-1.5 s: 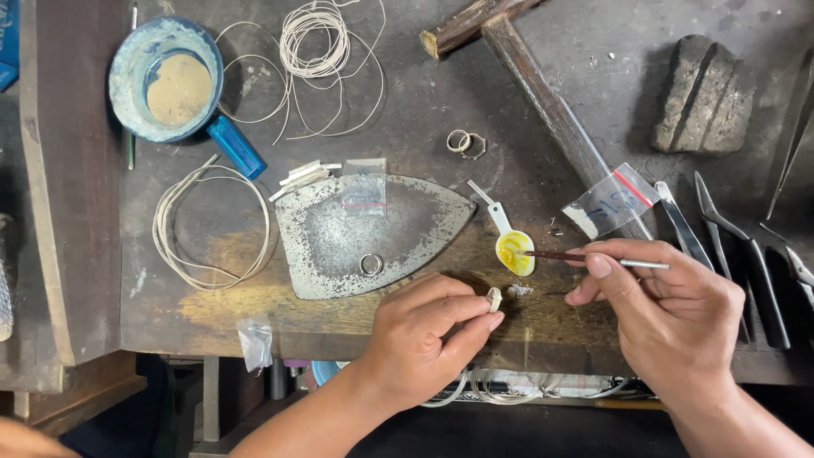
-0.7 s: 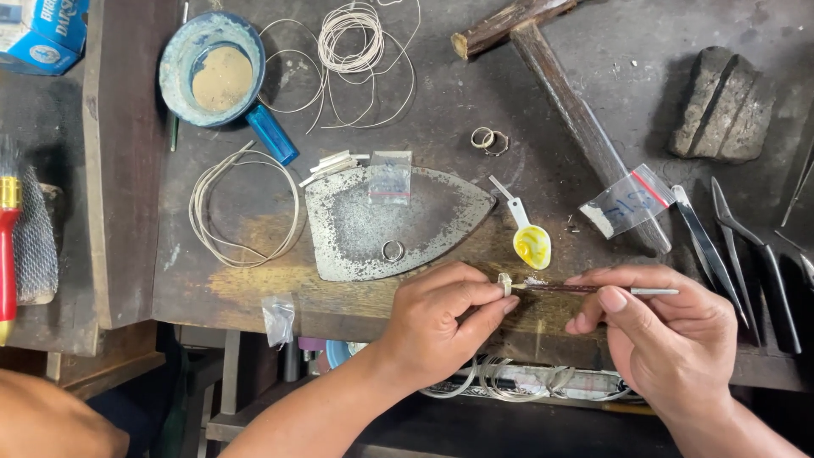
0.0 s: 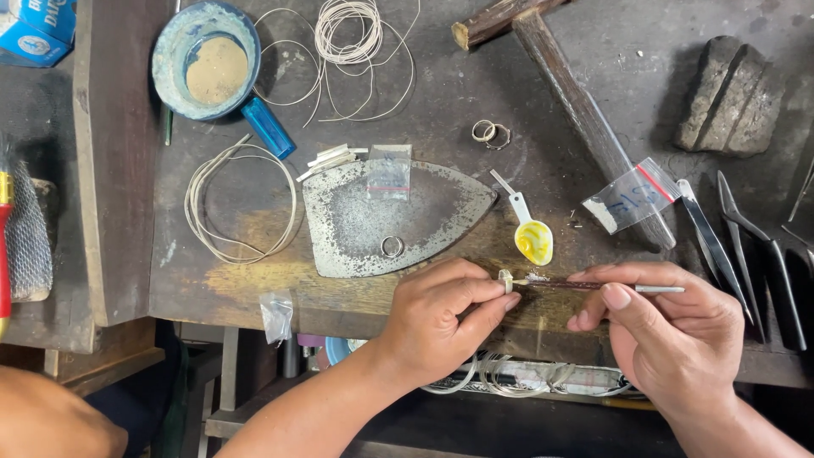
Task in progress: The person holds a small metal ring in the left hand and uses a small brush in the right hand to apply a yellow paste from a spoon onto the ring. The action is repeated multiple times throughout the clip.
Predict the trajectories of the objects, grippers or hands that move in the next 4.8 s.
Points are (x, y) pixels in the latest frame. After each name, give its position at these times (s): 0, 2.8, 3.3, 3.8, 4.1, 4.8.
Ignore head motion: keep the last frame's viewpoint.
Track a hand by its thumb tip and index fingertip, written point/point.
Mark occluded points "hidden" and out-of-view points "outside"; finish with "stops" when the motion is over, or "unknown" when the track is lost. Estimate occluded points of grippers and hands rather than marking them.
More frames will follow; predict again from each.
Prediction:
small silver ring: (505, 280) (506, 288) (509, 291) (511, 288) (512, 291) (511, 296)
thin brown brush with silver end: (596, 286) hidden hidden hidden (655, 333) (646, 294)

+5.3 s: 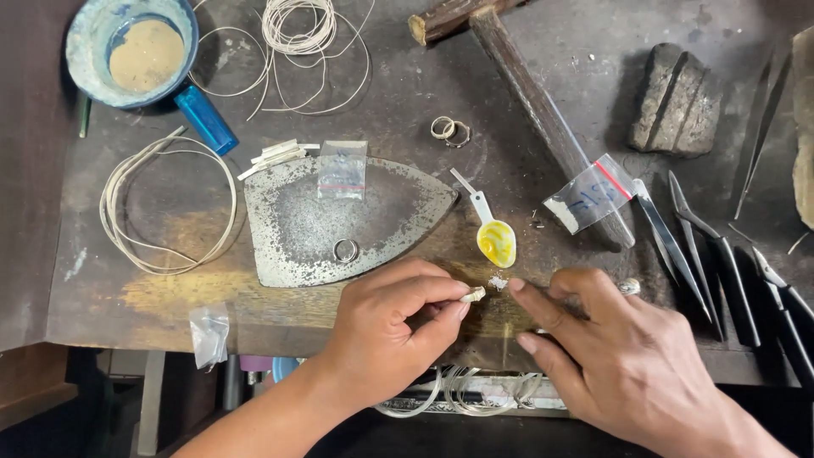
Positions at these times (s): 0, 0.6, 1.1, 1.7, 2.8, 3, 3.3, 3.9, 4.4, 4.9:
small silver ring: (474, 294) (476, 297) (481, 296) (491, 309) (491, 306) (491, 305) (491, 304) (486, 323) (483, 326) (481, 329)
thin brown brush with silver end: hidden hidden (608, 277) (603, 279) (600, 278) (602, 277) (599, 277) (610, 292) (572, 310) (569, 311)
left hand: (462, 299)/(466, 294) (467, 300)/(467, 294) (473, 309)/(477, 301) (481, 320)/(487, 312) (481, 314)/(485, 307) (480, 314)/(485, 308) (482, 313)/(486, 308) (476, 315)/(488, 309) stops
right hand: (525, 337)/(517, 290) (635, 336)/(604, 282) (641, 276)/(602, 268) (610, 278)/(604, 270) (602, 277)/(603, 270) (604, 276)/(604, 268) (600, 278)/(602, 273) (618, 288)/(613, 301) (590, 311)/(572, 304) (585, 315)/(568, 303)

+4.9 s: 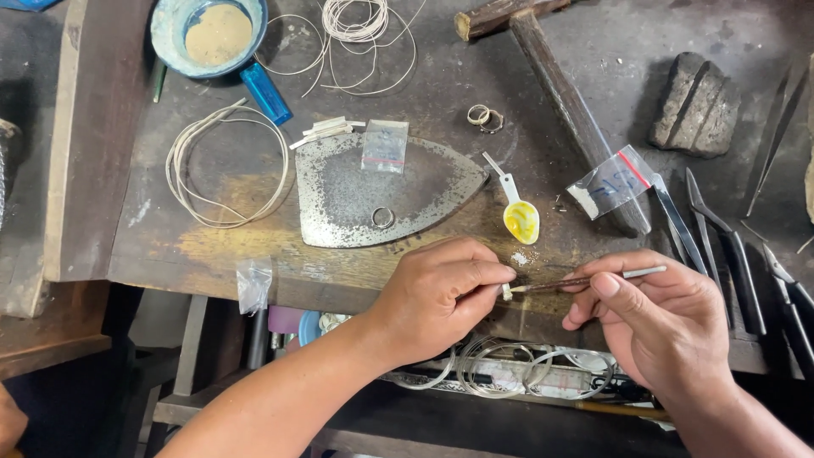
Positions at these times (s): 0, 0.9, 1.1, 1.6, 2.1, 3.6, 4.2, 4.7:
small silver ring: (506, 290) (505, 291) (505, 290) (520, 280) stops
thin brown brush with silver end: (588, 280) (589, 281) (594, 279) (613, 274) (606, 275) (605, 276) stops
left hand: (499, 280)/(512, 275) (500, 282)/(512, 277) (499, 282)/(510, 274) (526, 294)/(519, 295) stops
right hand: (603, 282)/(587, 273) (602, 295)/(592, 272) (610, 287)/(595, 274) (633, 276)/(618, 270) (622, 278)/(607, 269) (621, 279)/(608, 270) (622, 280)/(609, 270) (616, 283)/(605, 277)

